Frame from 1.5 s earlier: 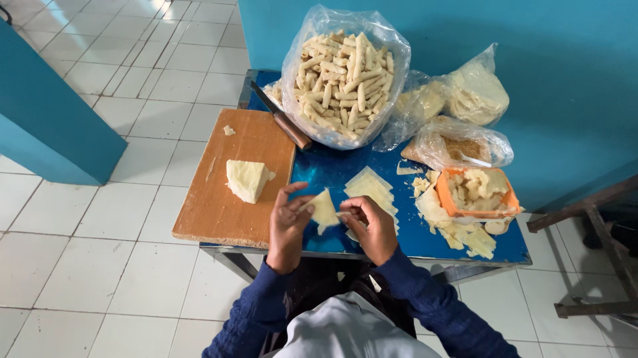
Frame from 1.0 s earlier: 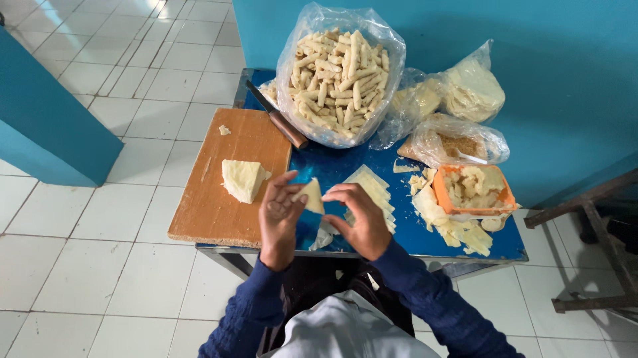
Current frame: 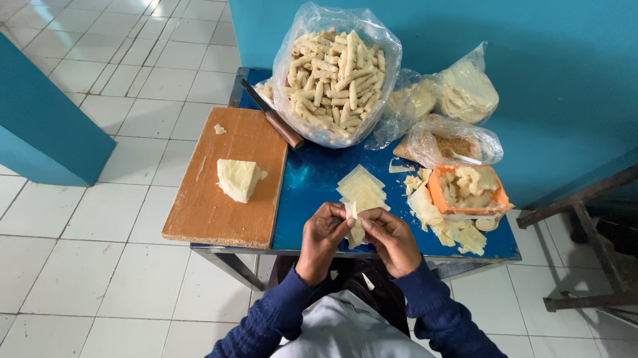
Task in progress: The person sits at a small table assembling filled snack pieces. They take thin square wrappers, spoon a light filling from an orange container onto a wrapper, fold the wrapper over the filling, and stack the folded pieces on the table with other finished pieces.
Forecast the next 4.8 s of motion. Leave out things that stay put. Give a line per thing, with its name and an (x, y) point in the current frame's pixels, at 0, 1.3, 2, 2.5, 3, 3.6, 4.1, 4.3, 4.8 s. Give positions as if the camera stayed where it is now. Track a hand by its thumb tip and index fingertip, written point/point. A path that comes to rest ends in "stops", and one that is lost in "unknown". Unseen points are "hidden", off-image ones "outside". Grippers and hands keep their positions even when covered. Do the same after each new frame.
small wedge-shaped stack of wrappers: (350, 210) (300, 206) stops
thin pale pastry wrapper: (356, 229) (363, 227) (369, 232) stops
left hand: (353, 220)/(348, 217) (297, 212)/(291, 188) (364, 266)/(367, 238) (365, 268)/(366, 238) (367, 268)/(362, 234) (370, 269)/(362, 236) (371, 268)/(361, 234) (369, 267)/(360, 234) (355, 247)/(349, 232)
right hand: (369, 223)/(363, 220) (378, 246)/(369, 238) (443, 223)/(441, 209) (461, 220)/(467, 210) (404, 237)/(371, 221) (402, 234)/(369, 216) (491, 246)/(466, 205) (501, 247)/(477, 223) (478, 152)/(474, 149)

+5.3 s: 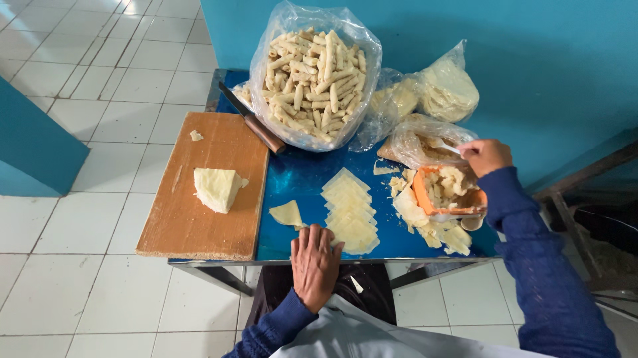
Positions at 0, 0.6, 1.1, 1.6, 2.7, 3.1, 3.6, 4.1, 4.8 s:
white plastic spoon: (452, 148) (390, 229) (374, 243) (452, 165) (454, 158) stops
left hand: (340, 245)/(332, 239) (338, 243)/(338, 241) (345, 240)/(340, 230) (348, 256)/(344, 235) (344, 245)/(350, 234) (341, 250)/(352, 237) (347, 235)/(350, 232) (354, 244)/(352, 238) (352, 234)/(349, 232)
right hand: (455, 144)/(452, 141) (417, 237)/(410, 229) (411, 255)/(394, 241) (476, 180)/(471, 178) (380, 242)/(374, 232) (367, 252)/(367, 226) (366, 232)/(365, 226) (363, 241)/(365, 233) (364, 238)/(367, 229)

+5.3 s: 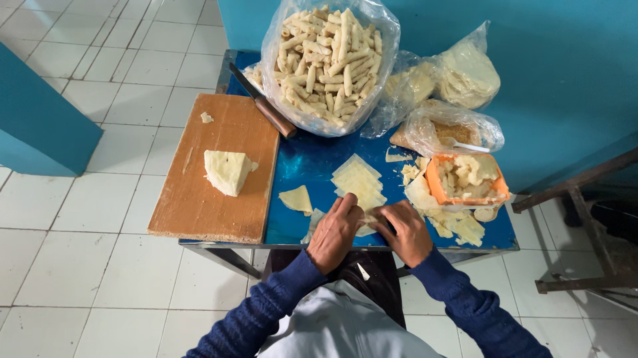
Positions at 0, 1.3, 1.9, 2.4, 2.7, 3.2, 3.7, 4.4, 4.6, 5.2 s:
white plastic spoon: (472, 147) (472, 147) (472, 147) (466, 141) (462, 138) (457, 133) (413, 184) (375, 223) (377, 221) (447, 130)
thin pale pastry wrapper: (366, 221) (360, 207) hidden hidden hidden hidden hidden hidden hidden hidden
left hand: (363, 226)/(359, 217) (364, 252)/(368, 225) (358, 237)/(356, 221) (344, 226)/(337, 220) (342, 224)/(339, 220) (339, 223)/(344, 216) (342, 224)/(340, 210) (344, 212)/(341, 192) (349, 214)/(343, 192) (352, 234)/(353, 214)
right hand: (373, 222)/(376, 212) (372, 206)/(368, 201) (440, 90)/(436, 92) (461, 128)/(465, 133) (462, 122)/(458, 126) (455, 125)/(456, 129) (424, 184)/(420, 180) (396, 229)/(385, 218) (405, 230)/(391, 217) (447, 121)/(453, 117)

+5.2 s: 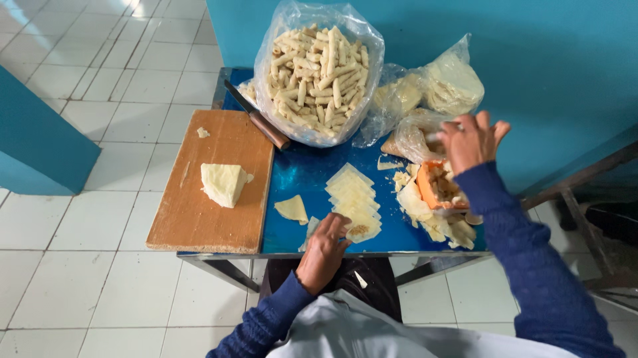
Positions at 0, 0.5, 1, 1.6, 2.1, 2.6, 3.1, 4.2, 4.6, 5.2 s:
white plastic spoon: (437, 137) (451, 147) stops
thin pale pastry wrapper: (360, 226) (361, 224) (359, 224) (359, 223) (358, 226) (359, 225) (356, 224) (356, 221) (356, 210) (357, 199)
left hand: (348, 242)/(349, 222) (344, 236)/(350, 226) (347, 235)/(352, 225) (348, 228)/(352, 226) (349, 229)/(350, 225) (355, 228)/(352, 224) (347, 229)/(351, 218) (341, 240)/(348, 215) (346, 250)/(351, 223) (365, 253)/(361, 223)
right hand: (437, 129)/(443, 124) (380, 238)/(382, 225) (373, 235)/(369, 219) (366, 223)/(364, 218) (362, 232)/(361, 223) (363, 224)/(362, 220) (359, 225)/(361, 218) (375, 235)/(362, 213) (374, 222)/(353, 202) (357, 211)/(346, 190)

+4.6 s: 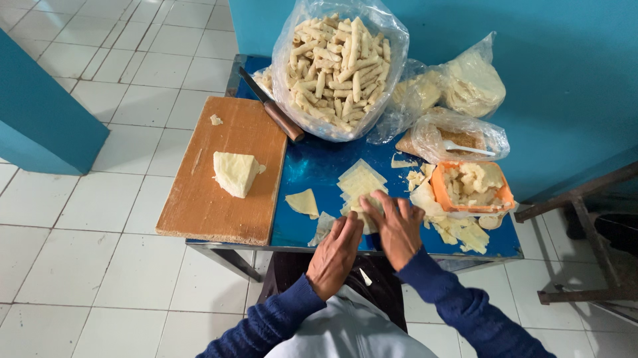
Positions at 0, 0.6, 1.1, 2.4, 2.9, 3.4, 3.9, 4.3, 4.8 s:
thin pale pastry wrapper: (364, 207) (366, 196) (366, 58) hidden hidden hidden hidden hidden hidden
torn translucent wrapper piece: (322, 228) (322, 228) (322, 228) (356, 212) (366, 221) stops
left hand: (352, 247)/(359, 220) (371, 251)/(368, 220) (378, 255)/(379, 221) (348, 224)/(347, 208) (351, 230)/(356, 220) (355, 223)/(355, 211) (350, 228)/(337, 220) (347, 224)/(343, 219) (344, 223)/(342, 217)
right hand: (382, 219)/(361, 198) (365, 207)/(355, 186) (401, 52)/(396, 31) (364, 221)/(364, 200) (382, 215)/(385, 200) (470, 145)/(467, 145) (479, 136)/(478, 133) (459, 141)/(459, 139) (464, 135)/(464, 135)

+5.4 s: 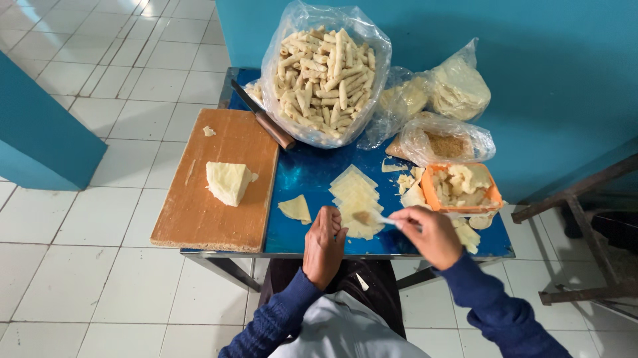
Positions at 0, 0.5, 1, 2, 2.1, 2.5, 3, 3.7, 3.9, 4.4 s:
white plastic spoon: (384, 220) (379, 223) (389, 219) (446, 154) stops
left hand: (345, 229)/(337, 217) (346, 229)/(340, 216) (345, 229)/(341, 216) (348, 230)/(344, 216) (348, 229)/(344, 216) (357, 233)/(352, 213) (355, 229)/(355, 224) (359, 224)/(357, 220) (358, 223)/(355, 218) (354, 213)/(354, 213)
right hand: (399, 223)/(394, 217) (397, 227)/(389, 222) (405, 223)/(401, 219) (382, 226)/(387, 221) (382, 227)/(385, 221) (380, 234)/(373, 223) (373, 218)/(374, 216) (364, 224)/(366, 216) stops

